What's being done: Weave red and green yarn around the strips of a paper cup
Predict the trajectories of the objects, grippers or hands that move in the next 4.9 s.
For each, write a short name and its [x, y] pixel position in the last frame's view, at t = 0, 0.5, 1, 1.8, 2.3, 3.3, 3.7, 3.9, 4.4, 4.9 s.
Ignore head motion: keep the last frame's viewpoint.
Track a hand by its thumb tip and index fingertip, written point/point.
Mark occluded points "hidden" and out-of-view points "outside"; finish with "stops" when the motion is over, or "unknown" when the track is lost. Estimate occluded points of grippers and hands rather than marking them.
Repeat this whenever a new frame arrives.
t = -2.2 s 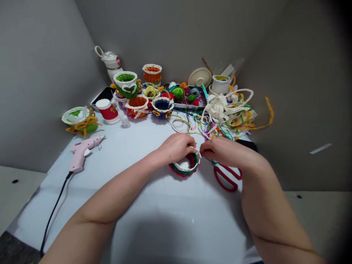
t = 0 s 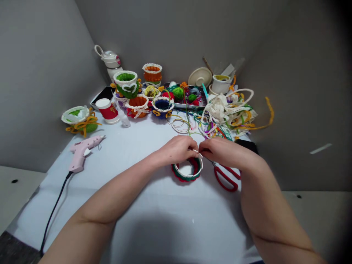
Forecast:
paper cup woven with red and green yarn: [187, 166] [188, 167] [189, 166] [185, 161] [183, 161] [183, 161] [183, 160] [184, 159] [184, 161] [184, 163]
left hand: [198, 155]/[197, 157] [195, 150]/[195, 153] [195, 151]/[194, 153] [182, 146]/[180, 150] [193, 151]/[193, 153] [193, 149]/[191, 151] [194, 149]/[191, 151] [191, 149]/[190, 150] [186, 150]/[189, 150] [195, 154]/[196, 157]

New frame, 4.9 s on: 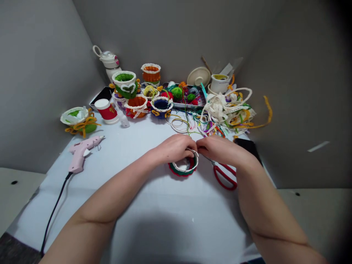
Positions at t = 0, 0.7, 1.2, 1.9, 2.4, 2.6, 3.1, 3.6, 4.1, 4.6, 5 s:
left hand: [194, 154]/[195, 156] [193, 150]/[191, 152] [195, 151]/[193, 152] [181, 150]/[183, 151] [193, 152]/[194, 154] [194, 150]/[192, 152] [191, 148]/[190, 152] [193, 148]/[191, 151] [187, 148]/[188, 150] [188, 152]/[192, 151] [194, 151]/[193, 153]
right hand: [200, 149]/[199, 155] [199, 151]/[200, 156] [207, 157]/[205, 163] [202, 153]/[202, 158] [199, 148]/[199, 152] [204, 152]/[203, 157] [198, 148]/[200, 154] [204, 154]/[202, 160] [205, 153]/[205, 160] [198, 151]/[197, 156] [203, 154]/[203, 159]

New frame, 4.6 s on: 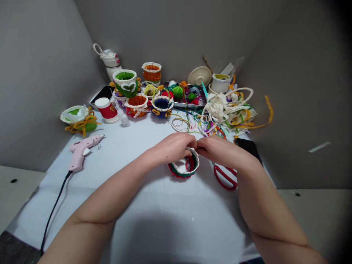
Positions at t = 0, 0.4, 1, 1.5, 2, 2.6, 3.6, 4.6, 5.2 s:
left hand: [188, 151]/[193, 150] [195, 151]/[194, 153] [191, 148]/[191, 152] [195, 150]/[193, 151] [190, 147]/[191, 150] [189, 150]/[196, 150] [193, 146]/[191, 149] [189, 146]/[190, 149] [184, 146]/[192, 143]
right hand: [199, 150]/[198, 156] [204, 154]/[203, 159] [198, 151]/[199, 156] [207, 156]/[208, 162] [204, 155]/[206, 160] [200, 148]/[202, 152] [197, 147]/[200, 152] [204, 156]/[203, 161] [202, 147]/[200, 152]

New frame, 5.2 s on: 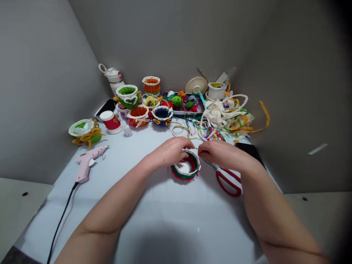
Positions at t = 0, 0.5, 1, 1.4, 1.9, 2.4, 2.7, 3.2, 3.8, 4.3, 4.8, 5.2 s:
left hand: [185, 153]/[192, 150] [189, 157]/[195, 157] [195, 156]/[195, 158] [195, 154]/[194, 155] [194, 154]/[194, 156] [193, 153]/[194, 156] [196, 155]/[195, 157] [194, 156]/[195, 157] [184, 154]/[187, 154] [193, 160]/[195, 159] [194, 154]/[191, 156] [193, 154]/[191, 156]
right hand: [203, 154]/[201, 159] [197, 152]/[198, 156] [202, 158]/[201, 162] [201, 155]/[202, 159] [202, 158]/[200, 164] [201, 160]/[202, 166] [207, 163]/[206, 168] [207, 161]/[205, 166] [203, 156]/[202, 161] [197, 153]/[197, 156] [202, 158]/[202, 163] [201, 162]/[202, 169]

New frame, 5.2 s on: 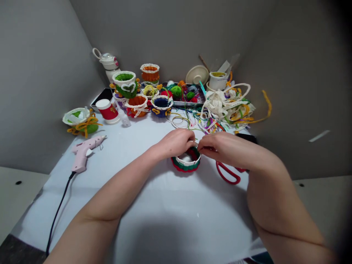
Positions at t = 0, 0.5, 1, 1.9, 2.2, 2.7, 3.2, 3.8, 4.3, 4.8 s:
paper cup woven with red and green yarn: [186, 158] [186, 157] [187, 159] [186, 158] [186, 159] [187, 160] [187, 159] [192, 162] [180, 151] [181, 154]
left hand: [194, 143]/[192, 145] [195, 143]/[192, 145] [188, 145]/[187, 148] [199, 148]/[198, 150] [197, 146]/[196, 149] [197, 146]/[196, 149] [198, 146]/[196, 148] [193, 149]/[197, 148] [185, 139]/[188, 141] [191, 141]/[190, 143]
right hand: [202, 150]/[203, 157] [210, 151]/[208, 155] [207, 148]/[204, 153] [208, 149]/[205, 153] [205, 148]/[204, 153] [206, 152]/[204, 159] [211, 153]/[210, 158] [204, 149]/[205, 154] [196, 141]/[195, 144] [201, 146]/[198, 150]

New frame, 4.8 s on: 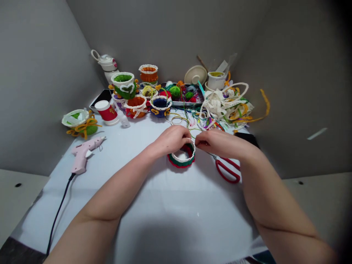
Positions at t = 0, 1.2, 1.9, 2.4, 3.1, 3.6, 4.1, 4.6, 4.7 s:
left hand: [190, 140]/[190, 143] [190, 140]/[188, 143] [182, 141]/[183, 144] [195, 147]/[196, 148] [190, 143]/[192, 147] [195, 145]/[193, 147] [193, 145]/[193, 146] [183, 144]/[186, 143] [188, 145]/[191, 144]
right hand: [200, 145]/[198, 149] [204, 145]/[202, 150] [200, 145]/[199, 149] [199, 145]/[197, 148] [195, 143]/[199, 148] [208, 148]/[206, 154] [208, 150]/[206, 155] [198, 145]/[200, 151] [197, 145]/[198, 150]

